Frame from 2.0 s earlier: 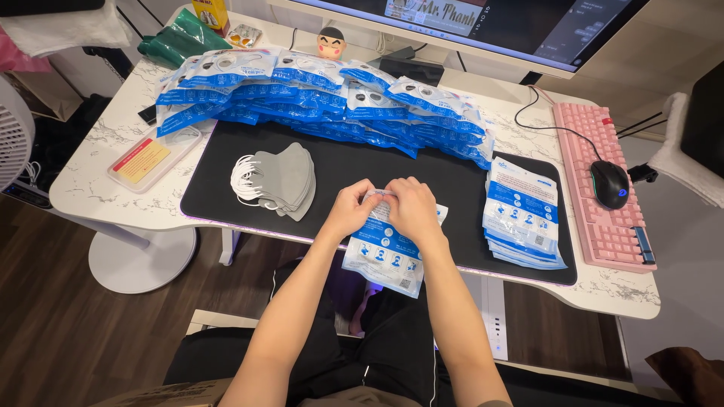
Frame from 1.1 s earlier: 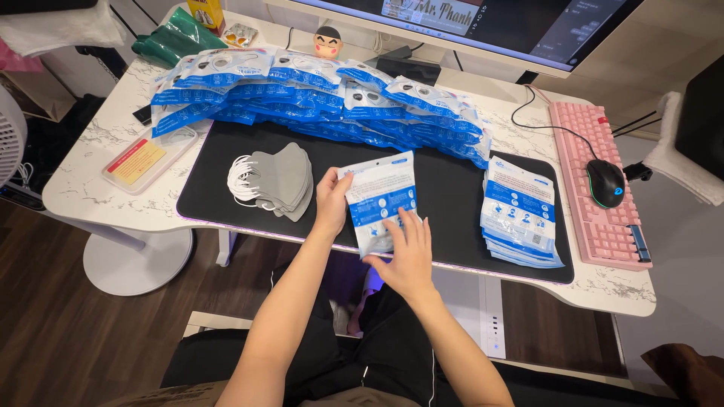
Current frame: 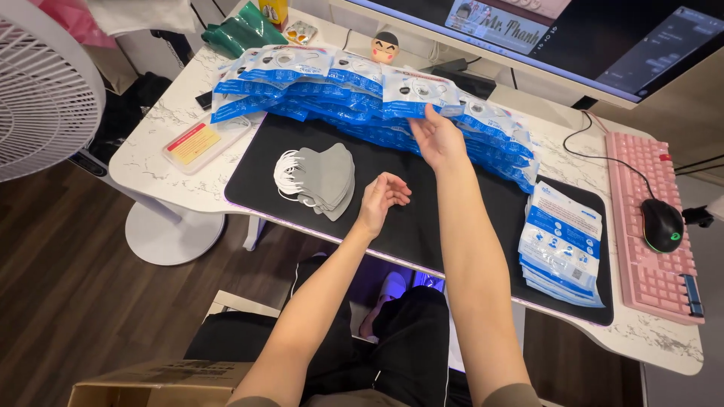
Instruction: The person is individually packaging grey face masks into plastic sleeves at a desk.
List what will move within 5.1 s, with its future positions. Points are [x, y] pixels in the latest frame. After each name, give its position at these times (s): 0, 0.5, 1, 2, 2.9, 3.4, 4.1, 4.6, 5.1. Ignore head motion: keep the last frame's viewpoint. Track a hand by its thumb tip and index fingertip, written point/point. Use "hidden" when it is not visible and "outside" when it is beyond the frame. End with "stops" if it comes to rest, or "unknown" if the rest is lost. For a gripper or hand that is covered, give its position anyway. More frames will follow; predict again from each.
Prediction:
bunch of grey face masks: hidden hidden hidden [320, 168] [431, 208] [437, 214] [432, 217] [439, 215] [436, 214]
left hand: [379, 172]/[403, 185] [397, 180]/[409, 191] [404, 185]/[402, 186] [321, 154]/[318, 149] [432, 193]/[434, 187] [445, 203]/[445, 196] [348, 143]/[346, 136] [325, 157]/[329, 154] [326, 159]/[325, 149]
right hand: [427, 99]/[425, 106] [459, 188]/[452, 180] [445, 203]/[443, 194] [451, 211]/[434, 196] [459, 211]/[471, 228] [441, 205]/[438, 207] [438, 205]/[441, 208] [446, 204]/[445, 204] [442, 202]/[443, 202]

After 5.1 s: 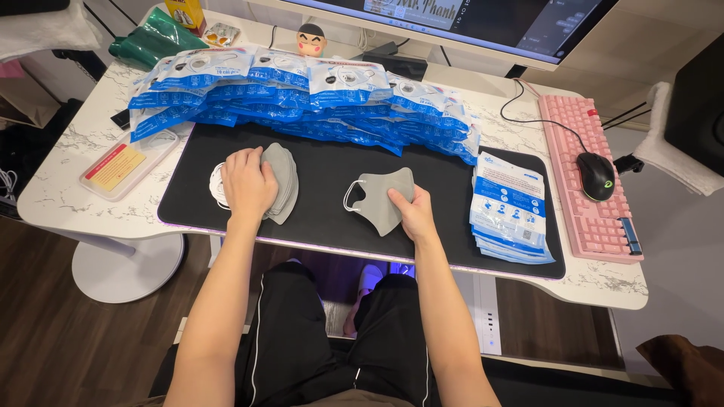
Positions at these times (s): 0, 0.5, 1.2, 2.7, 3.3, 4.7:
left hand: [264, 163]/[262, 152] [264, 163]/[261, 152] [264, 162]/[260, 152] [265, 163]/[260, 152] [265, 156]/[262, 153] [346, 157]/[348, 160]

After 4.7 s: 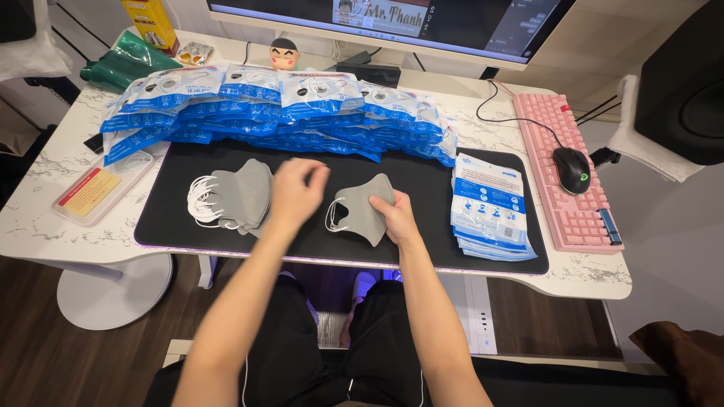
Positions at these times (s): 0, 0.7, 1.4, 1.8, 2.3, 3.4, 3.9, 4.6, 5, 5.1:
grey face mask: [241, 193] [241, 193] [241, 193] [241, 193] [241, 193] [241, 193] [244, 193] [347, 208] [368, 210] hidden
left hand: [322, 168]/[324, 170] [243, 173]/[238, 173] [241, 174]/[236, 172] [242, 174]/[237, 173] [241, 174]/[236, 173] [241, 175]/[237, 173] [238, 176]/[235, 176] [344, 188]/[344, 170] [367, 191]/[368, 181] [367, 191]/[368, 181]
right hand: [366, 197]/[367, 197] [368, 197]/[367, 197] [368, 197]/[369, 197] [367, 197]/[368, 197] [367, 197]/[368, 197] [367, 196]/[368, 199] [365, 197]/[367, 197] [369, 196]/[369, 197] [384, 178]/[374, 193] [377, 185]/[372, 195]

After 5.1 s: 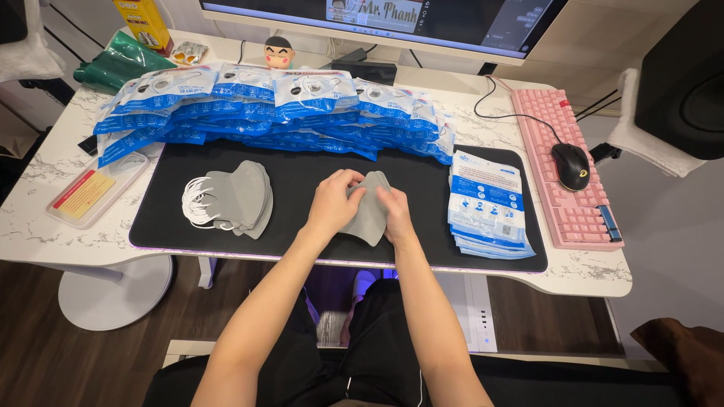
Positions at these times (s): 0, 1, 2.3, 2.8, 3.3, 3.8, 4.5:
grey face mask: [238, 197] [238, 197] [238, 197] [238, 197] [246, 192] [346, 203] hidden
left hand: [362, 189]/[363, 180] [256, 161]/[257, 159] [235, 177]/[232, 168] [236, 176]/[235, 167] [240, 172]/[243, 166] [347, 181]/[347, 170] [368, 187]/[366, 182]
right hand: [372, 184]/[367, 194] [362, 195]/[363, 193] stops

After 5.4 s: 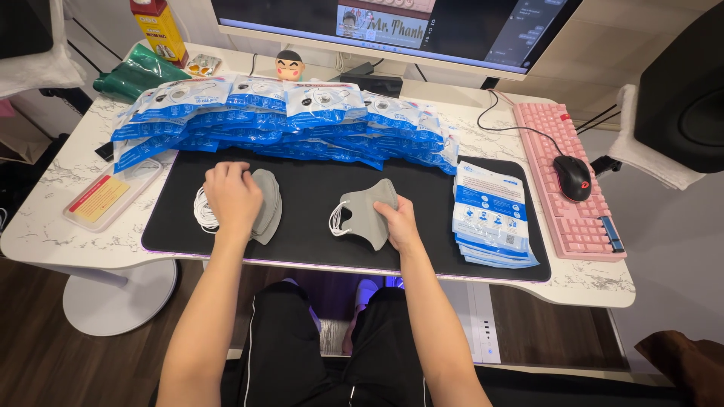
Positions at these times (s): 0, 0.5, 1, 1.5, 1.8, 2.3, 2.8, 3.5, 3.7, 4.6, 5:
grey face mask: [256, 203] [256, 203] [256, 203] [256, 203] [256, 203] [256, 203] [256, 203] [258, 200] [259, 200] [372, 212] hidden
left hand: [243, 175]/[247, 171] [245, 183]/[248, 180] [247, 183]/[247, 179] [247, 183]/[246, 179] [247, 184]/[246, 179] [246, 183]/[246, 180] [247, 184]/[245, 180] [246, 186]/[246, 183] [245, 184]/[246, 183] [368, 192]/[367, 187] [373, 193]/[369, 189]

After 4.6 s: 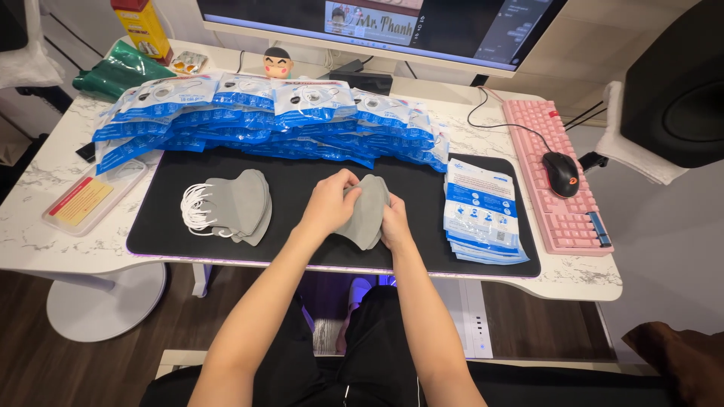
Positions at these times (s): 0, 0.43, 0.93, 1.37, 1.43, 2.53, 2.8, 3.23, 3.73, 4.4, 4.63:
left hand: [358, 191]/[358, 186] [363, 192]/[360, 188] [317, 168]/[305, 166] [236, 177]/[237, 177] [239, 180]/[238, 180] [236, 184]/[234, 182] [235, 185]/[234, 182] [235, 184]/[233, 181] [235, 184]/[234, 181] [234, 186]/[234, 184] [233, 179]/[231, 177]

